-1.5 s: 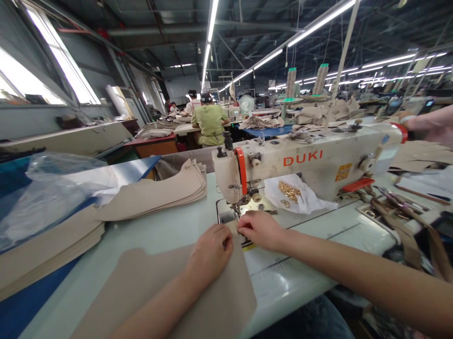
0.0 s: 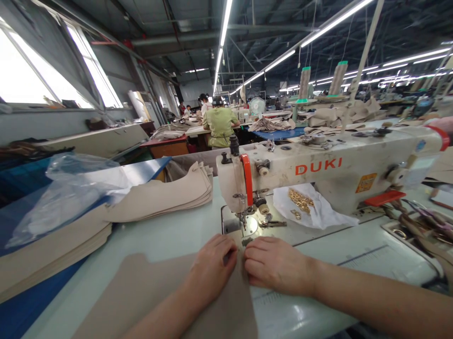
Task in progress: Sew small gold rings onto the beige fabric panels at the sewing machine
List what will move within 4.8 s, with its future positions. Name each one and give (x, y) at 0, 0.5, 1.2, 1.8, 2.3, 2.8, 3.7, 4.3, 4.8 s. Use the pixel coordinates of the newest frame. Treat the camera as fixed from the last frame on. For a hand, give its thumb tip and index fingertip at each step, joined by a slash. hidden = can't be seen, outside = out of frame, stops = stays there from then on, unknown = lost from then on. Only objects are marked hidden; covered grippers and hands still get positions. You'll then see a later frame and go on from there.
beige fabric panel: (168, 298) (170, 288) (174, 284) (173, 289) (167, 299) (177, 282) (187, 264) (182, 274) (187, 265)
left hand: (233, 250)/(236, 259) (235, 248)/(238, 256) (237, 243)/(240, 250) (238, 243)/(240, 251) (236, 248)/(243, 249) (239, 241)/(246, 239) (239, 229)/(247, 228) (238, 235)/(245, 227) (239, 235)/(245, 227)
right hand: (245, 281)/(248, 272) (244, 276)/(242, 277) (244, 276)/(245, 276) (244, 275)/(245, 273) (244, 266)/(242, 262) (247, 254)/(249, 253) (248, 242)/(247, 240) (249, 252)/(247, 250) (249, 251)/(248, 249)

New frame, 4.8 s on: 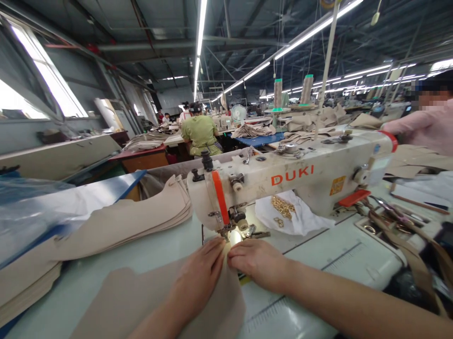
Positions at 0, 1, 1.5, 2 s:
beige fabric panel: (160, 303) (160, 300) outside (1, 271)
left hand: (222, 255)/(228, 244) (222, 253)/(227, 242) outside/(206, 283) outside
right hand: (233, 271)/(233, 270) (232, 267)/(231, 266) (221, 308)/(217, 310) (222, 299)/(208, 287)

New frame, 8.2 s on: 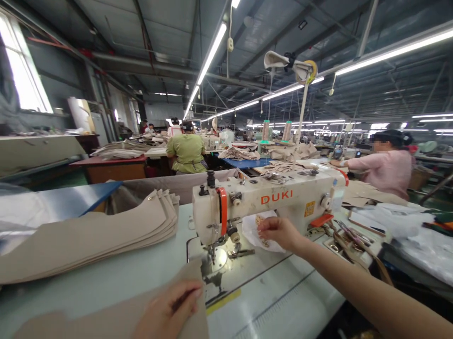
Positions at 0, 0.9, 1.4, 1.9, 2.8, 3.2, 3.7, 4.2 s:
beige fabric panel: (131, 318) outside stops
small gold ring: (259, 229) (220, 279) (218, 283) (209, 291) (202, 286) hidden hidden hidden
small beige fabric strip: hidden (209, 284) (209, 285) (207, 294) (195, 289) hidden hidden hidden
left hand: (198, 294)/(204, 295) (199, 294)/(210, 296) (197, 295)/(208, 296) (207, 295)/(210, 299) (199, 283)/(200, 283) (209, 301)/(204, 308) (206, 299)/(197, 311) (207, 298)/(199, 298)
right hand: (255, 233)/(257, 235) (220, 284)/(221, 282) (216, 292)/(217, 287) (213, 294)/(210, 298) (204, 284)/(208, 285) (209, 300)/(214, 289) (220, 292)/(222, 285) unknown

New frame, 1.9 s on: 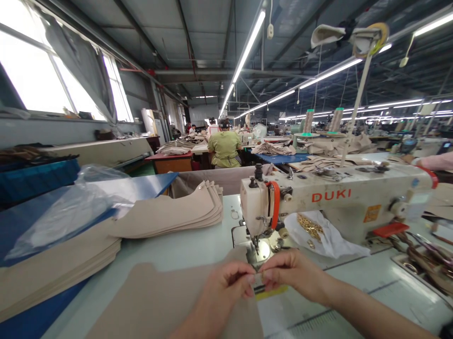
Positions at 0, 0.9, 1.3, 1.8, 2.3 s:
small gold ring: (259, 274) (252, 268) hidden hidden hidden
small beige fabric strip: (256, 277) (245, 269) hidden hidden hidden
left hand: (256, 277)/(258, 282) (249, 265)/(249, 265) (257, 283)/(254, 288) (254, 281)/(247, 289) (256, 280)/(249, 278)
right hand: (264, 279)/(260, 281) (254, 267)/(256, 268) (258, 282)/(260, 274) (266, 278)/(267, 272) unknown

